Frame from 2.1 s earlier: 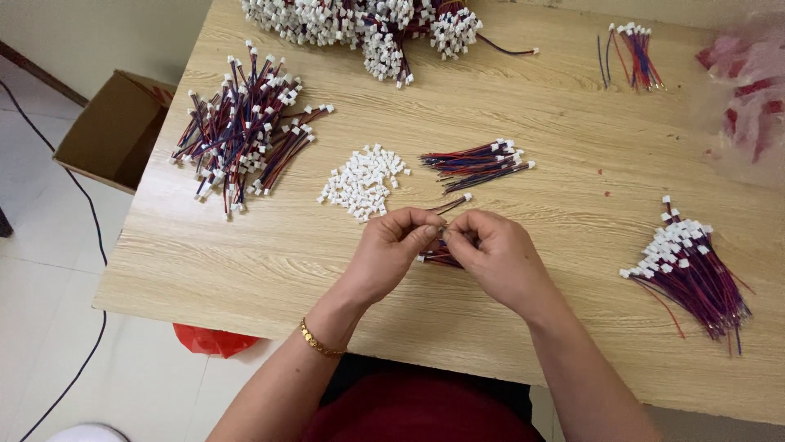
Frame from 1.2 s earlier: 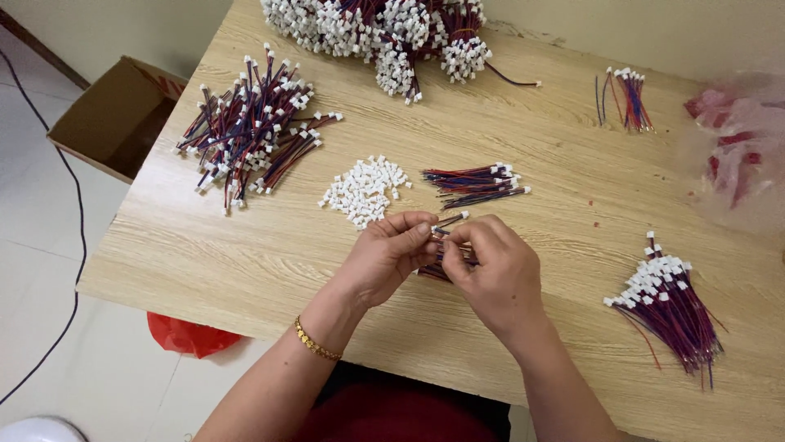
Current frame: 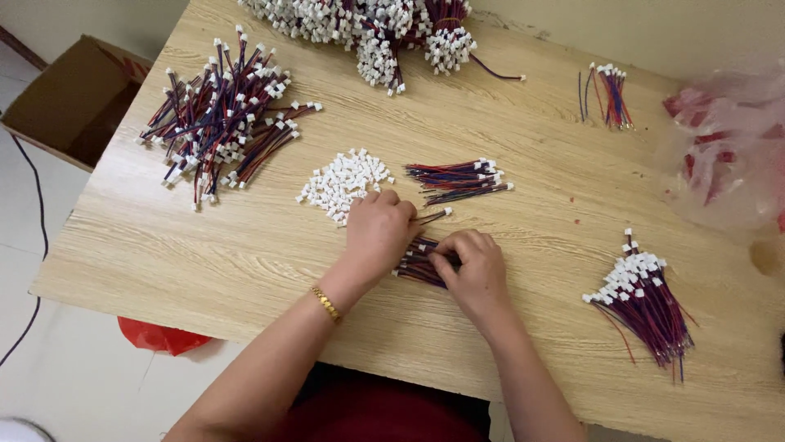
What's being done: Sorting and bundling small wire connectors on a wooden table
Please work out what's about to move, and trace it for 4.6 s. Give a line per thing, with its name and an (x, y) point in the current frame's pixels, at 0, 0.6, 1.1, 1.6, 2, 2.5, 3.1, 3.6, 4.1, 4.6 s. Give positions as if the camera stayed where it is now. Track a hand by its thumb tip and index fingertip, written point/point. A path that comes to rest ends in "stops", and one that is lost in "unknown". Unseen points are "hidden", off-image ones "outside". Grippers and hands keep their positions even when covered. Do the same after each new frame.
red and blue wire lead with white plugs: (428, 219) (438, 221) (459, 240) (440, 239) (434, 238) (440, 240) (428, 246) (446, 234) (452, 233) (445, 248)
left hand: (419, 227)/(410, 217) (423, 218)/(416, 215) (443, 234)/(454, 235) (415, 225)/(419, 234) (418, 229)/(424, 229) (426, 238)/(429, 236) (417, 245)/(418, 246) (388, 188)/(390, 176) (407, 199)/(411, 195) (424, 242)/(429, 236)
right hand: (437, 255)/(439, 250) (457, 220)/(459, 213) (482, 241)/(487, 229) (484, 233)/(485, 210) (443, 236)/(440, 238) (450, 241)/(446, 244) (432, 247)/(427, 240) (444, 238)/(445, 240) (448, 234)/(447, 238) (445, 248)/(446, 248)

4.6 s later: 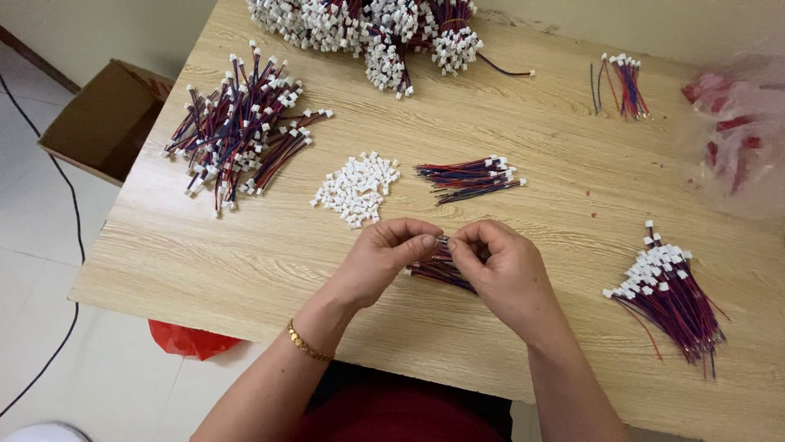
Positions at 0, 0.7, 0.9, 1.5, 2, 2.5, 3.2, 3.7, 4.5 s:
left hand: (433, 239)/(439, 233) (436, 236)/(436, 236) (437, 236)/(438, 236) (420, 230)/(430, 225) (423, 233)/(431, 229) (425, 235)/(433, 229) (428, 234)/(436, 231) (436, 237)/(443, 235) (429, 231)/(435, 227)
right hand: (454, 243)/(455, 244) (445, 241)/(446, 242) (443, 243)/(443, 246) (447, 248)/(445, 250) (447, 249)/(444, 252) (446, 253)/(445, 256) (444, 246)/(443, 250) (440, 248)/(439, 251) (439, 244)/(440, 244)

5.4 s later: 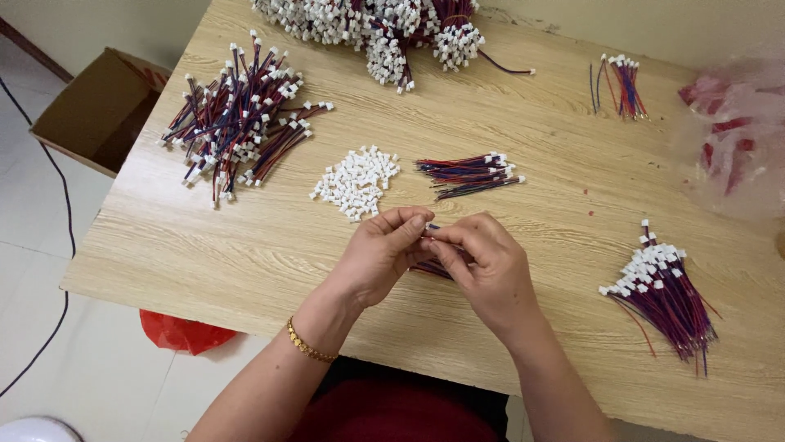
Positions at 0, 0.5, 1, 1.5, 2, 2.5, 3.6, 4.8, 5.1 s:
red and blue wire lead with white plugs: (478, 188) (478, 188) (478, 188) (478, 188) (478, 189) (499, 226) (446, 233) (456, 246) (465, 246)
left hand: (421, 217)/(430, 216) (422, 217)/(429, 216) (425, 222)/(432, 221) (437, 237)/(439, 234) (414, 230)/(418, 218) (491, 232)/(503, 217) (422, 229)/(428, 221) (409, 230)/(406, 209) (399, 195)/(378, 188)
right hand: (434, 241)/(433, 232) (444, 231)/(448, 233) (444, 230)/(448, 235) (468, 221)/(467, 213) (515, 196)/(517, 190) (502, 233)/(503, 218) (461, 243)/(458, 243) (454, 253)/(452, 255) (463, 250)/(461, 255)

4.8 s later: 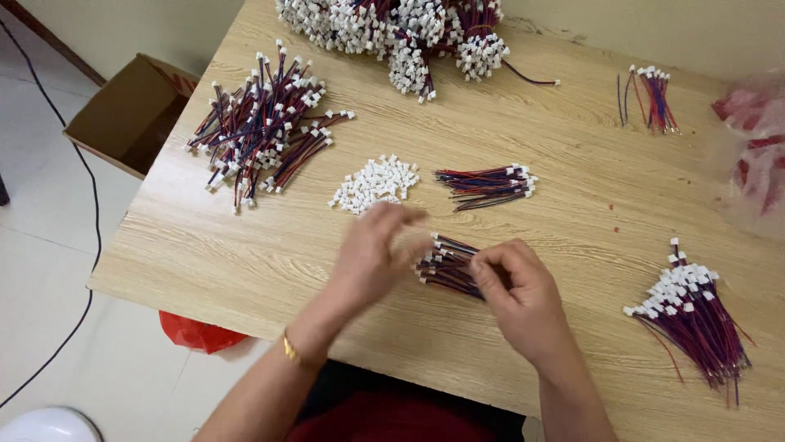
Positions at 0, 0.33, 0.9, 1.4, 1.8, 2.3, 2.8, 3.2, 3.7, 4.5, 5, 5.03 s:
red and blue wire lead with white plugs: (478, 260) (487, 260) (490, 259) (475, 266) (469, 262) (469, 261) (468, 261) stops
left hand: (430, 241)/(426, 219) (419, 204)/(398, 196) (414, 187)/(406, 191) (440, 250)/(446, 241) (446, 253)/(455, 246) (450, 253)/(458, 245) (445, 249)/(456, 245) (442, 249)/(453, 245) (441, 250)/(453, 246) (446, 255)/(455, 248) (455, 257)/(465, 252) (455, 257)/(464, 252)

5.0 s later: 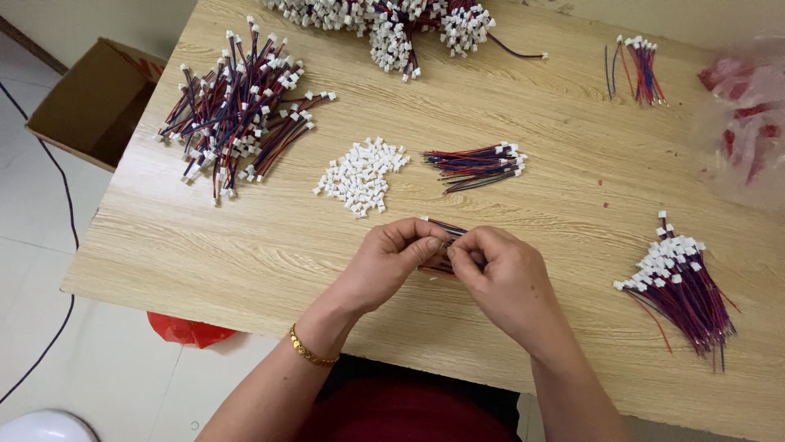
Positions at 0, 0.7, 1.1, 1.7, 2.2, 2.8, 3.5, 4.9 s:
red and blue wire lead with white plugs: (453, 247) (450, 235) (452, 237) (456, 237) (479, 227) stops
red and blue wire lead with white plugs: hidden hidden hidden (480, 182) (480, 182) (501, 195) (497, 214) (437, 236)
small white connector housing: (443, 244) (436, 231) (436, 231) (444, 233) (428, 217) (428, 217) hidden hidden
left hand: (444, 241)/(454, 235) (431, 227)/(440, 222) (429, 227)/(437, 221) (442, 232)/(449, 225) (407, 218)/(407, 198) (420, 222)/(419, 191) (436, 224)/(445, 227) (427, 233)/(428, 235)
right hand: (455, 252)/(456, 257) (443, 250)/(440, 242) (451, 243)/(451, 243) (452, 239)/(455, 244) (523, 184)/(533, 179) (541, 184)/(551, 182) (550, 200)/(574, 188) (444, 238)/(437, 232)

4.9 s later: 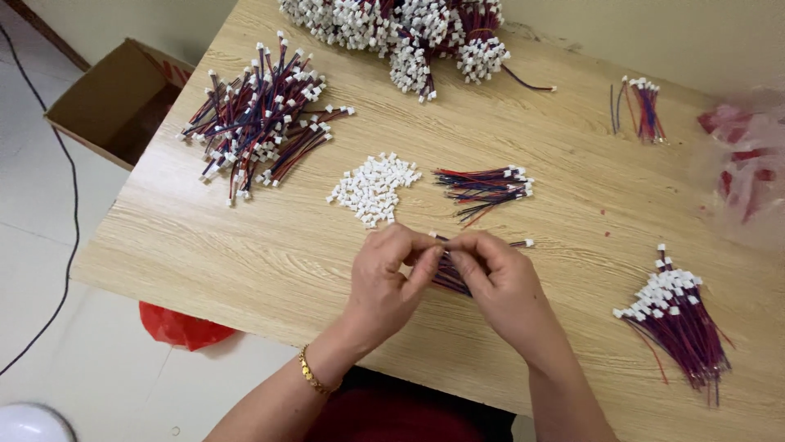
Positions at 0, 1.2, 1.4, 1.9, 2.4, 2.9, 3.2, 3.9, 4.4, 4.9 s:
red and blue wire lead with white plugs: (449, 248) (469, 245) (464, 249) (464, 256) (459, 255) (463, 254) (459, 254) stops
small white connector housing: hidden hidden (433, 231) (437, 242) (448, 251) (452, 248) (449, 248) (440, 247) (443, 251) (447, 254)
left hand: (439, 244)/(439, 246) (417, 210)/(422, 201) (428, 237)/(432, 227) (435, 244)/(440, 234) (446, 251)/(450, 247) (448, 246)/(452, 247) (446, 245)/(448, 247) (435, 248)/(443, 238) (438, 250)/(445, 240) (444, 254)/(451, 248)
right hand: (453, 252)/(446, 245) (465, 248)/(462, 249) (462, 254)/(459, 256) (463, 261)/(464, 261) (461, 261)/(461, 261) (463, 258)/(463, 258) (462, 259)/(461, 259) (462, 260)/(461, 261) stops

